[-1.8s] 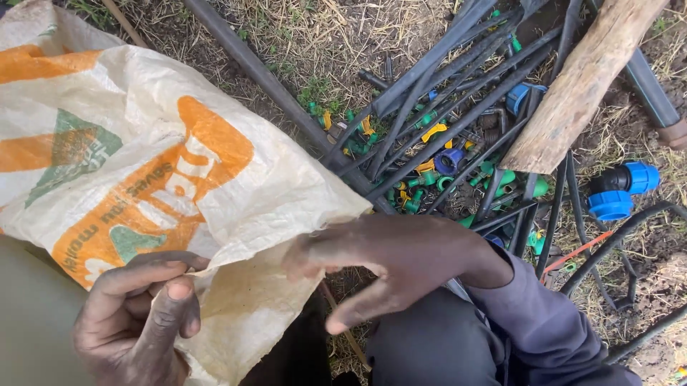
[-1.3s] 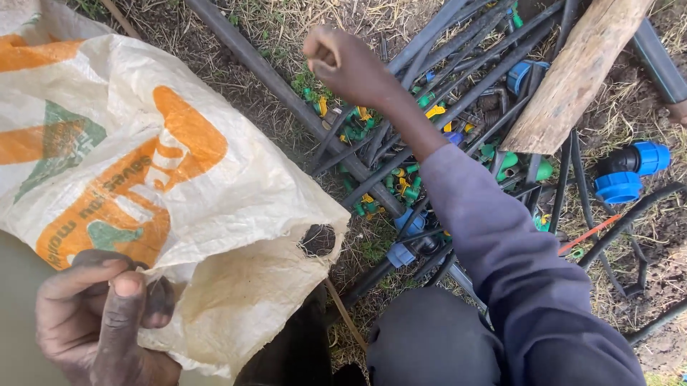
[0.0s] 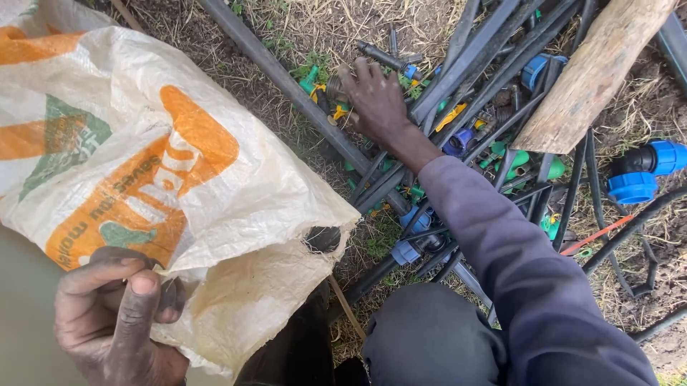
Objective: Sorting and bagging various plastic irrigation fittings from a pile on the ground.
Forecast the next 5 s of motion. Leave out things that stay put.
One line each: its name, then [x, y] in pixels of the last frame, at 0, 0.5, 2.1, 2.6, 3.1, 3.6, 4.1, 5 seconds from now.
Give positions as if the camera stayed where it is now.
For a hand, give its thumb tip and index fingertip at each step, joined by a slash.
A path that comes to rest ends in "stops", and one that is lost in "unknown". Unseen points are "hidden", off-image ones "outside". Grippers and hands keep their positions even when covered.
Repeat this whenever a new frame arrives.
white and orange woven bag: [161, 193] [165, 188] [164, 185] [169, 185] [170, 184] [180, 180] [186, 184] [180, 189]
green and yellow valve with threaded adapter: [315, 86] [313, 83] [302, 66] [315, 62] [324, 58] [388, 262] hidden hidden
black connector with blue collar: [386, 59] [386, 59] [386, 59] [386, 59] [386, 59] [386, 59] [386, 59] [391, 46]
left hand: [149, 277]/[139, 274] [154, 273]/[144, 269] [130, 264]/[118, 266] [139, 267]/[126, 270] [147, 264]/[137, 265] [166, 261]/[155, 258] [172, 266]/[164, 263] [168, 272]/[161, 269]
right hand: [356, 111]/[344, 65] [350, 106]/[334, 75] [636, 94]/[603, 114] [321, 83]/[291, 70] [338, 78]/[344, 77] [414, 259]/[402, 266] [400, 249]/[361, 246] [416, 71]/[420, 60]

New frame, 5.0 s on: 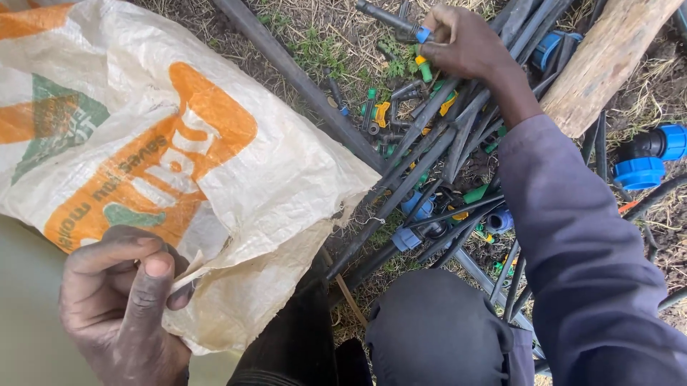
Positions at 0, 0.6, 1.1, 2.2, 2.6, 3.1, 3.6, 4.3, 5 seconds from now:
white and orange woven bag: [172, 172] [177, 169] [175, 163] [178, 166] [184, 161] [187, 170] [188, 180] [159, 165] [169, 179]
black connector with blue collar: [395, 20] [400, 24] [400, 24] [385, 48] [438, 98] hidden hidden hidden hidden
green fitting with yellow collar: [424, 68] [414, 63] [428, 47] [382, 36] [475, 87] hidden hidden hidden hidden
green valve with yellow handle: [376, 110] [376, 110] [376, 110] [376, 110] [376, 110] [376, 110] [376, 105] [376, 96] [419, 134]
left hand: [161, 260]/[153, 257] [170, 257]/[158, 254] [165, 250]/[155, 251] [159, 249]/[152, 246] [162, 243]/[155, 241] [119, 256]/[113, 249] [120, 253]/[109, 247] [141, 247]/[136, 246] [165, 243]/[160, 237]
right hand: [422, 49]/[425, 37] [415, 67]/[414, 58] [408, 72]/[412, 52] [405, 40]/[398, 34] [452, 113]/[432, 98] [349, 298]/[297, 264] [395, 118]/[364, 94] [350, 88]/[359, 85] [409, 151]/[413, 114]

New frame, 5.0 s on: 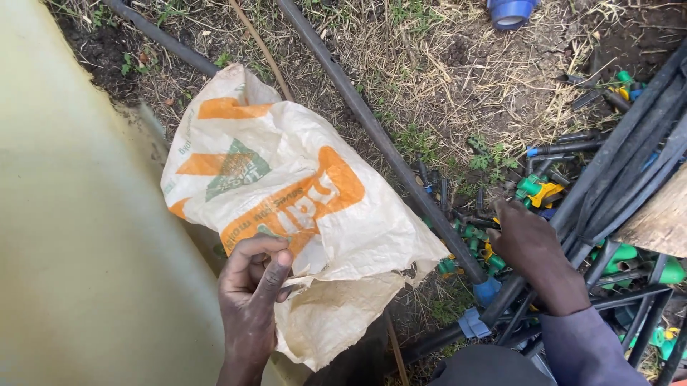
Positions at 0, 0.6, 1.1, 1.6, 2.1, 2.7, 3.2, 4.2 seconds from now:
white and orange woven bag: [301, 214] [316, 210] [296, 209] [290, 221] [288, 205] [319, 206] [314, 203] [309, 212]
green valve with yellow handle: [498, 220] [548, 214] [512, 191] [527, 161] [477, 199] [385, 269] hidden hidden
left hand: [287, 256]/[284, 252] [288, 253]/[281, 252] [285, 259]/[280, 252] [294, 257]/[295, 254] [279, 261]/[274, 252] [300, 252]/[292, 246] [293, 264]/[278, 259] [286, 263]/[275, 258]
right hand: [486, 233]/[495, 200] [528, 209]/[546, 202] [496, 195]/[524, 184] [512, 152]/[518, 167] [516, 192]/[530, 170] [378, 297]/[344, 279] [443, 318]/[419, 296] [494, 154]/[473, 151]

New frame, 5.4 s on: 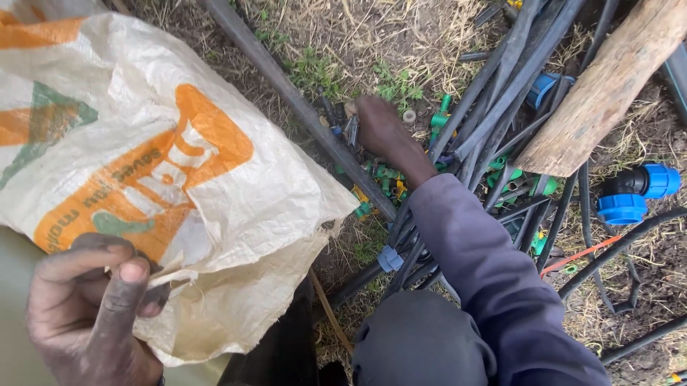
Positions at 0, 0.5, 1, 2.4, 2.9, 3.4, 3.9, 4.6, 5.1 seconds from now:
white and orange woven bag: [172, 182] [173, 182] [180, 176] [170, 188] [169, 189] [175, 184] [194, 180] [209, 186] [204, 194]
bundle of black hoses: [499, 91] [499, 91] [499, 91] [499, 91] [499, 91] [499, 91] [499, 91] [499, 91] [509, 106]
handful of black connectors: [352, 129] [327, 109] [432, 215] hidden hidden hidden hidden hidden hidden
bunch of green, yellow and black fittings: [520, 2] [520, 2] [520, 2] [520, 2] [447, 78] [361, 166] [260, 271] hidden hidden
left hand: [140, 261]/[122, 261] [144, 265]/[127, 265] [165, 253]/[145, 250] [142, 263]/[128, 259] [148, 271]/[133, 266] [150, 263]/[136, 257] [159, 260]/[146, 254] [181, 261]/[165, 255] [173, 267]/[159, 263]
right hand: [367, 124]/[360, 129] [335, 101]/[332, 109] [392, 246]/[419, 223] unknown

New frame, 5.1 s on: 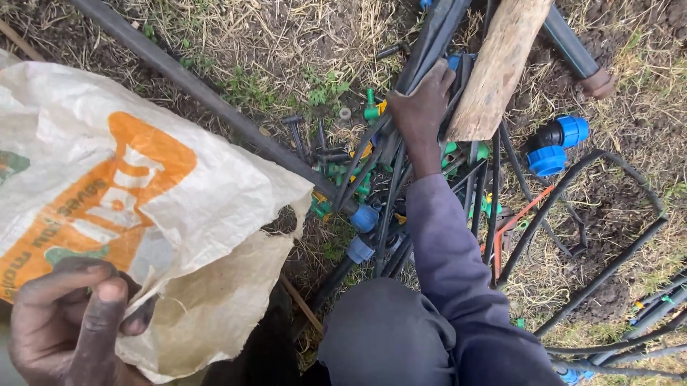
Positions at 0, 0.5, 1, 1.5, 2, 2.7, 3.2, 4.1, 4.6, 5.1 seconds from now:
white and orange woven bag: [140, 209] [140, 217] [166, 206] [186, 205] [165, 193] [167, 184] [170, 190] [166, 194] [173, 189] [181, 191]
bundle of black hoses: [419, 86] [614, 99] [657, 198] [620, 152] stops
dark blue compression cap: [383, 139] [383, 139] [383, 139] [383, 139] [383, 139] [387, 149] [391, 158] [398, 203] [402, 228] hidden
green threaded adapter: hidden [396, 166] [396, 166] [396, 166] [397, 164] hidden hidden [396, 161] [370, 213] hidden
left hand: [118, 283]/[104, 283] [130, 289]/[118, 285] [162, 270]/[154, 268] [183, 268]/[170, 270] [166, 271]/[156, 274] [165, 260]/[152, 264] [171, 261]/[159, 262] [164, 266]/[149, 267] [168, 261]/[154, 263] [175, 261]/[161, 266]
right hand: [389, 95]/[448, 62] [603, 97]/[630, 77] [636, 199]/[681, 181] [451, 147]/[464, 126] [396, 163]/[404, 160] [390, 159]/[403, 132] [404, 150]/[379, 146] [386, 169]/[396, 148] [376, 207]/[360, 203] [307, 243]/[290, 233]

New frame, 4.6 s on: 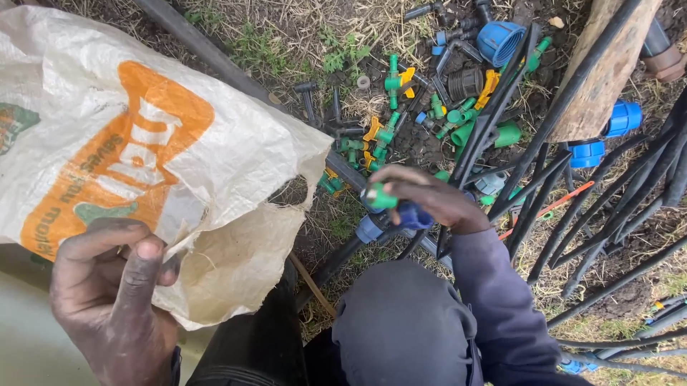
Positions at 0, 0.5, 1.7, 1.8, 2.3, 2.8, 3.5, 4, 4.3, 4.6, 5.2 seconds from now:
green valve with yellow handle: [381, 132] [381, 132] [381, 127] [378, 133] [397, 130] [377, 180] hidden hidden hidden hidden hidden
handful of green and yellow valves: [372, 158] [372, 158] [372, 158] [372, 158] [372, 158] [372, 158] hidden hidden hidden hidden [337, 189]
left hand: [153, 242]/[139, 243] [160, 243]/[146, 247] [169, 247]/[157, 244] [171, 247]/[158, 243] [172, 245]/[158, 242] [181, 239]/[167, 240] [165, 244]/[150, 245] [155, 248]/[137, 251] [154, 248]/[137, 251] [147, 247]/[133, 251] [166, 237]/[150, 239]
right hand: [387, 191]/[370, 184] [306, 229]/[292, 215] [391, 140]/[382, 110] [407, 143]/[381, 112] [396, 143]/[401, 136] [366, 205]/[358, 165] [363, 164]/[331, 139] [361, 153]/[336, 142] [364, 152]/[338, 140] [370, 159]/[358, 154] [350, 189]/[346, 177]

